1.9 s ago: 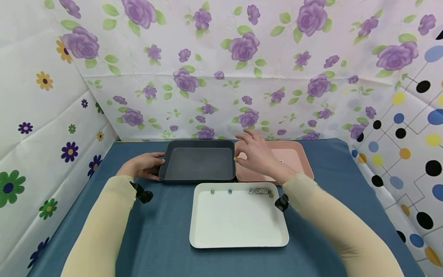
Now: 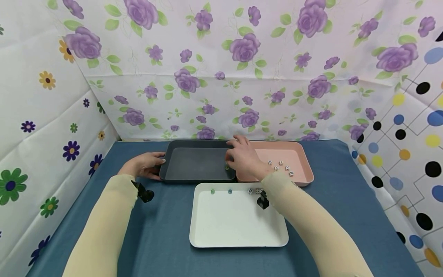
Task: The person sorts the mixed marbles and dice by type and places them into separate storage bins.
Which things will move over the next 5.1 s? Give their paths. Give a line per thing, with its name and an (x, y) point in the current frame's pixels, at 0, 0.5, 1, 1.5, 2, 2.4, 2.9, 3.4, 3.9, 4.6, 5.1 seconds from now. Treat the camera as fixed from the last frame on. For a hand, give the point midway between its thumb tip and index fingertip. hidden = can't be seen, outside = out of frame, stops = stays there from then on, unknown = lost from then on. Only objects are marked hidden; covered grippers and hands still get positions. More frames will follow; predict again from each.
right hand: (224, 162) (228, 160) (231, 158) (233, 159) (236, 161) (237, 165) (238, 169) (237, 175) (237, 180) (232, 187) (228, 187)

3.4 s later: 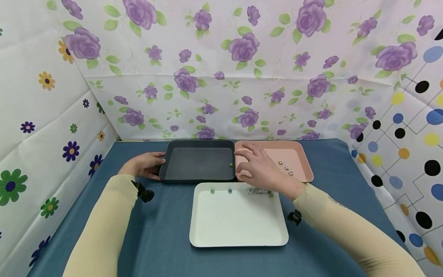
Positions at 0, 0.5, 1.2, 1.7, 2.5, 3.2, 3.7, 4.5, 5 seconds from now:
blue marble: (230, 191) (230, 191) (230, 191) (230, 191) (231, 191) (231, 191) (230, 186) (232, 172) (232, 164)
right hand: (237, 174) (237, 179) (232, 186) (228, 187) (229, 190) (229, 190) (228, 185) (229, 170) (230, 163)

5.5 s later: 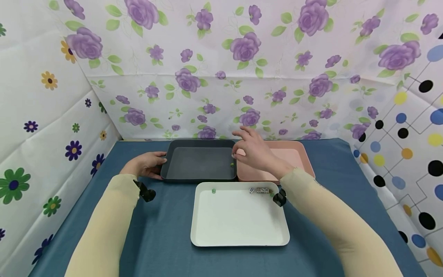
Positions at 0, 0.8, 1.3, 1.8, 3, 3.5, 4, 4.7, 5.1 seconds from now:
blue marble: (233, 156) (230, 153) (229, 158) (228, 163) hidden hidden hidden hidden hidden
right hand: (232, 155) (229, 153) (227, 159) (226, 163) (226, 167) (227, 165) (230, 160) (227, 160) (224, 162)

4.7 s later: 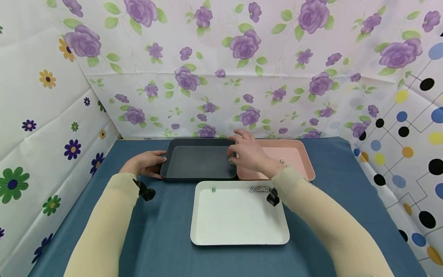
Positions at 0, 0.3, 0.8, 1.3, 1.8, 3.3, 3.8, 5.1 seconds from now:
green marble: (213, 189) (213, 189) (213, 189) (213, 189) (213, 189) (213, 189) (212, 188) (221, 162)
right hand: (227, 159) (224, 161) (221, 166) (215, 174) (212, 181) (209, 187) (210, 185) (218, 161)

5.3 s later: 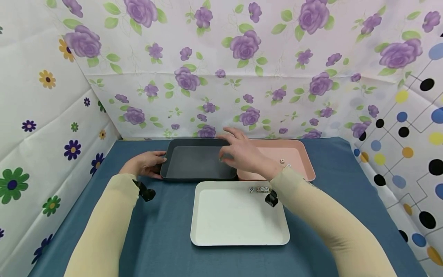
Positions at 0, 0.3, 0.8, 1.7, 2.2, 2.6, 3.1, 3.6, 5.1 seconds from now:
green marble: (221, 160) (221, 158) (224, 156) (223, 159) (224, 166) (225, 168) (228, 166) hidden hidden
right hand: (219, 159) (220, 158) (222, 157) (222, 160) (222, 165) (221, 164) (222, 158) (224, 154) (245, 153)

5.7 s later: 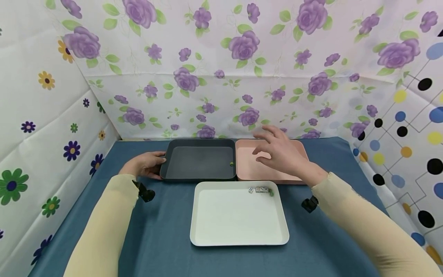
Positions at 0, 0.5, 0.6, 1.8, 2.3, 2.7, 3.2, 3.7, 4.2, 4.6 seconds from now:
white die: (251, 190) (251, 190) (251, 190) (251, 190) (251, 190) (252, 192) (251, 186) (254, 172) (257, 158) (264, 153)
right hand: (253, 157) (253, 167) (253, 168) (249, 187) (248, 188) (248, 190) (249, 184) (252, 171) (257, 159) (263, 153)

